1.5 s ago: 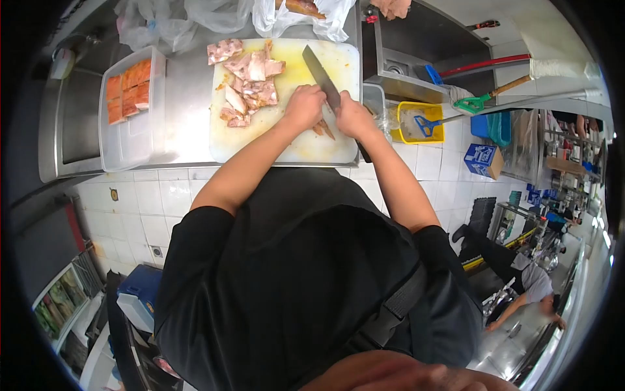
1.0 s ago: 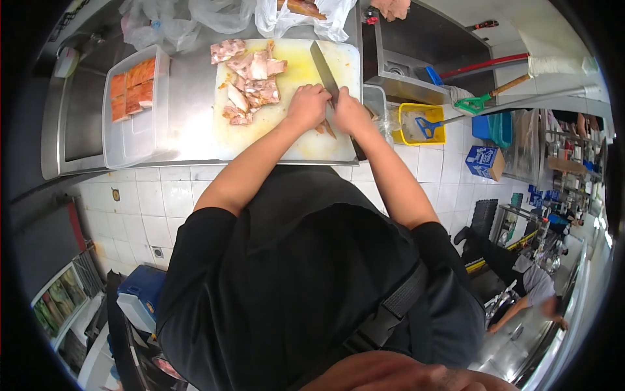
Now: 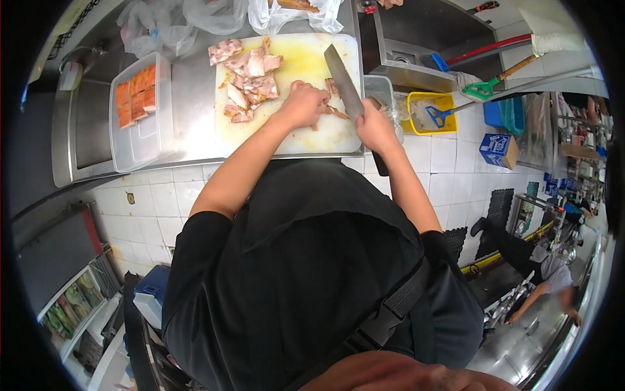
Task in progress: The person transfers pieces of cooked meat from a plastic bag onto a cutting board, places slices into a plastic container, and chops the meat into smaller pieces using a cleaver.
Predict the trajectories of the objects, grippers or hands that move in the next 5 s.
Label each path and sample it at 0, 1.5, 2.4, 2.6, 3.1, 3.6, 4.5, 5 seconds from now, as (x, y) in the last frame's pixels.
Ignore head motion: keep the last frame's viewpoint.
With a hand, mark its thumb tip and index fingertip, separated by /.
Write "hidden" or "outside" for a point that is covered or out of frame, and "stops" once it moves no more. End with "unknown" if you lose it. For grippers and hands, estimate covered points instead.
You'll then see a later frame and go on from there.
cleaver with black handle: (349, 95) (321, 90) (324, 97) (322, 92) (341, 91) (341, 98) (330, 101) (324, 100)
piece of cooked meat: (330, 110) (305, 102) stops
right hand: (359, 117)/(363, 107) (337, 120)/(342, 116) (343, 133)/(345, 122) (338, 120)/(341, 112) (352, 113)/(358, 101) (353, 121)/(356, 112) (349, 128)/(348, 117) (345, 130)/(345, 120)

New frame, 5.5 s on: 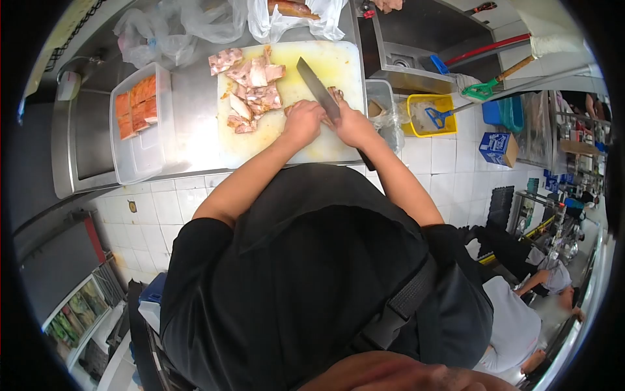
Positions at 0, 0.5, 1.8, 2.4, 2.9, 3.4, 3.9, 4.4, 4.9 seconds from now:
cleaver with black handle: (325, 99) (332, 121) (317, 98) (315, 97) (321, 104) (318, 101) (315, 101) (309, 98) (311, 103)
piece of cooked meat: (304, 111) (302, 124) (305, 114) (304, 115) (304, 115) (308, 119) (316, 120) stops
left hand: (322, 116)/(321, 115) (293, 112)/(295, 103) (315, 119)/(319, 119) (314, 122)/(318, 119) (314, 121)/(317, 119) (301, 117)/(308, 104) (307, 115)/(315, 112) (308, 115)/(311, 114) (304, 115)/(308, 113)
right hand: (336, 118)/(341, 105) (347, 143)/(351, 136) (334, 124)/(335, 115) (330, 125)/(332, 115) (334, 127)/(337, 118) (327, 124)/(333, 115) (332, 128)/(336, 121) (326, 129)/(329, 124) (328, 129)/(330, 120)

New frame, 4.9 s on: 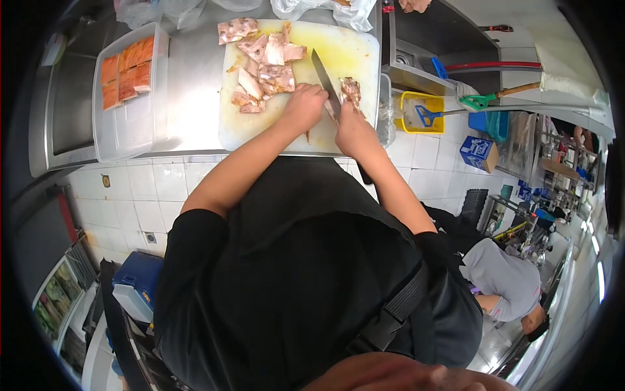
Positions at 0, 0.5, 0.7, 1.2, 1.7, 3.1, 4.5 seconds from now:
cleaver with black handle: (330, 92) (336, 97) (332, 96) (336, 87) (341, 96) (330, 87) (343, 99)
left hand: (318, 103)/(323, 101) (319, 103)/(322, 103) (318, 104)/(323, 102) (314, 104)/(319, 100) (327, 118)/(332, 107) (325, 106)/(325, 106) (313, 112)/(321, 103)

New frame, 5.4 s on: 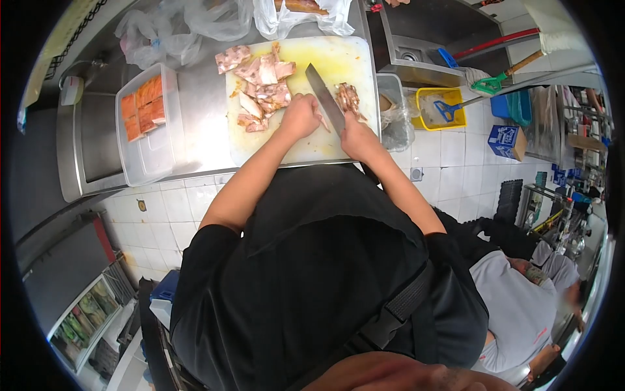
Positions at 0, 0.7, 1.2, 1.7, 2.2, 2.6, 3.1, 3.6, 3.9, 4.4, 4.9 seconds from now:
cleaver with black handle: (331, 108) (331, 106) (331, 107) (331, 108) (324, 102) (325, 105) (324, 108) (326, 107) (325, 105) (316, 100) (318, 100)
piece of cooked meat: (320, 117) (311, 132) (318, 136) (329, 125) (328, 122) (326, 122) stops
left hand: (313, 115)/(313, 107) (314, 137)/(315, 123) (309, 139)/(310, 135) (322, 119)/(325, 117) (319, 118)/(321, 117) (318, 118)/(320, 119) (317, 118)/(321, 118) (318, 120)/(320, 120) (310, 123)/(312, 122) (317, 119)/(320, 120) (317, 122)/(318, 121)
right hand: (345, 130)/(349, 121) (343, 131)/(348, 121) (347, 130)/(348, 122) (352, 133)/(351, 125) (340, 125)/(343, 116) (339, 130)/(343, 117) (342, 140)/(344, 128) (341, 129)/(343, 119) (341, 128)/(345, 119) (333, 125)/(337, 118) (333, 123)/(337, 113)

